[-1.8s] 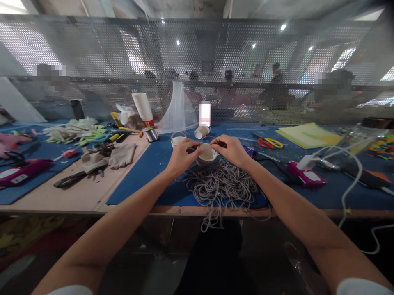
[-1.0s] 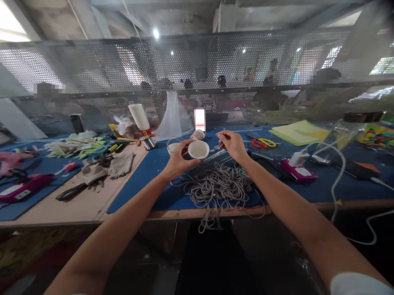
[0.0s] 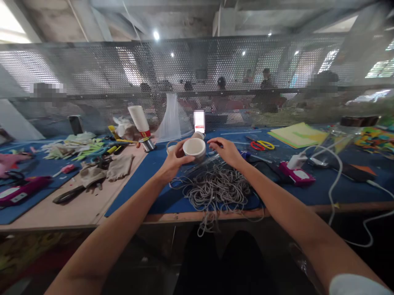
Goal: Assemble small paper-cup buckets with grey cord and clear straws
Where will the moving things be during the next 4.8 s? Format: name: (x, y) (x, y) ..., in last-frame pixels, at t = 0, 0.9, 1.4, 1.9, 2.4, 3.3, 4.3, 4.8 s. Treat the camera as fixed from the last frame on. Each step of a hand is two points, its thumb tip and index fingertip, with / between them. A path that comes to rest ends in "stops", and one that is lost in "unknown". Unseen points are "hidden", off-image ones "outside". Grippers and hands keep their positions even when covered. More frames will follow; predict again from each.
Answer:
cord-wrapped white paper cup: (195, 150) (197, 156) (200, 159) (202, 164) (201, 166) (201, 163) (198, 160) (196, 158)
short piece of grey cord: (212, 143) (217, 138) (208, 140) (207, 142) (207, 143) (212, 141) (205, 144) (204, 146)
left hand: (195, 158)/(193, 139) (195, 160)/(196, 144) (196, 162)/(200, 146) (196, 166)/(203, 148) (197, 158)/(205, 151) (195, 157)/(205, 151) (190, 153)/(204, 149) (187, 150)/(200, 147)
right hand: (211, 144)/(207, 144) (224, 138)/(221, 140) (215, 141)/(212, 140) (214, 142)/(212, 141) (215, 143)/(211, 142) (218, 141)/(217, 139) (211, 146)/(211, 143) (206, 152)/(204, 150)

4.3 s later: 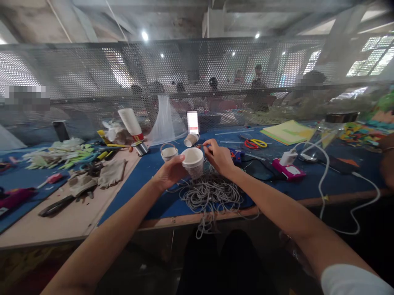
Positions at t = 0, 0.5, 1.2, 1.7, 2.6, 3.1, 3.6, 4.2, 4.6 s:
cord-wrapped white paper cup: (193, 162) (189, 161) (196, 167) (195, 166) (194, 163) (219, 161) (214, 161) (209, 167) (209, 167)
blue hot glue gun: (237, 157) (237, 157) (233, 154) (234, 135) (233, 130) (237, 127) stops
left hand: (185, 155)/(198, 151) (181, 153)/(195, 149) (198, 168)/(197, 156) (198, 165)/(196, 157) (196, 164)/(193, 154) (211, 164)/(215, 151) (207, 165)/(211, 152) (209, 145)/(209, 141) (226, 140)/(226, 139)
right hand: (205, 147)/(205, 145) (201, 154)/(199, 151) (230, 155)/(239, 158) (235, 136)/(236, 144) (226, 138)/(229, 143) (229, 133)/(228, 143) (228, 138)/(228, 146) (224, 139)/(226, 138) (226, 138)/(229, 135)

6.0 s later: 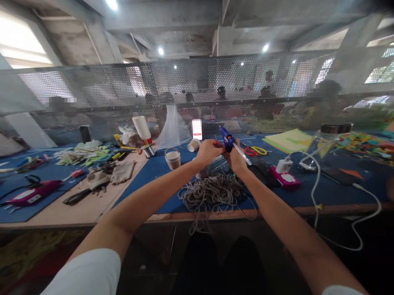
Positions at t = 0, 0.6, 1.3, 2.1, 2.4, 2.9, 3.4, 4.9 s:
cord-wrapped white paper cup: (203, 172) (203, 172) (203, 172) (194, 156) stops
blue hot glue gun: hidden (242, 131) (231, 136) (217, 144) (214, 151) (213, 152) stops
left hand: (224, 150)/(223, 149) (217, 144)/(213, 149) (199, 166)/(192, 150) (203, 165)/(198, 153) (200, 165)/(197, 151) (200, 166)/(197, 150) stops

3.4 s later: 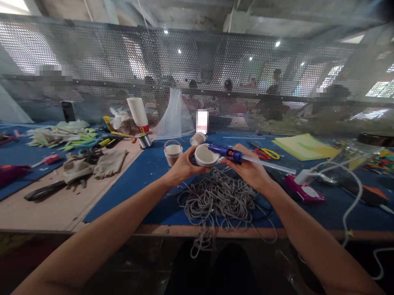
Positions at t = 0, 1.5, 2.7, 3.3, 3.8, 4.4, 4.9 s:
blue hot glue gun: (228, 153) (226, 155) (227, 154) (231, 150) (238, 145) (234, 153) (236, 158)
right hand: (224, 161)/(233, 162) (223, 161)/(232, 163) (224, 161)/(232, 162) (225, 158)/(229, 160) (236, 145)/(235, 154) (228, 152)/(232, 163) (232, 155)/(241, 160)

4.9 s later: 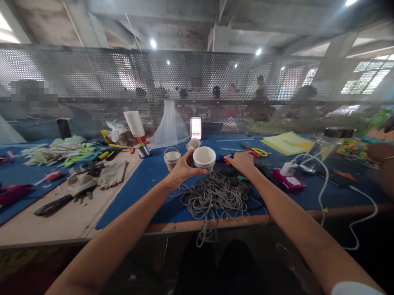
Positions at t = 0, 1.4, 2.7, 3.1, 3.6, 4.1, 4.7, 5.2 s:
cord-wrapped white paper cup: (204, 160) (210, 167) (213, 170) stops
short piece of grey cord: hidden hidden (231, 149) (229, 150) (227, 152) (224, 155) (223, 157) (222, 158)
left hand: (207, 172)/(204, 151) (209, 181)/(211, 157) (210, 184)/(212, 160) stops
right hand: (225, 156)/(234, 160) (233, 140)/(226, 139) (220, 150)/(221, 149) (219, 151)/(220, 151) (218, 152)/(220, 151) stops

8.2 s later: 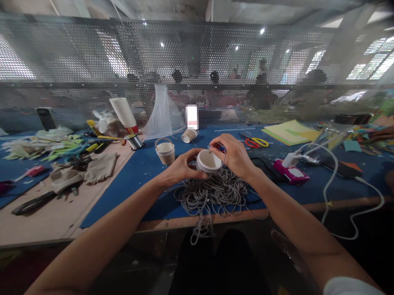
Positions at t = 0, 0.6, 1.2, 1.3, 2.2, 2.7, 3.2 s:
right hand: (213, 148)/(212, 147) (213, 149)/(211, 147) (213, 149)/(211, 147) (214, 149)/(211, 147) (213, 147)/(210, 143) stops

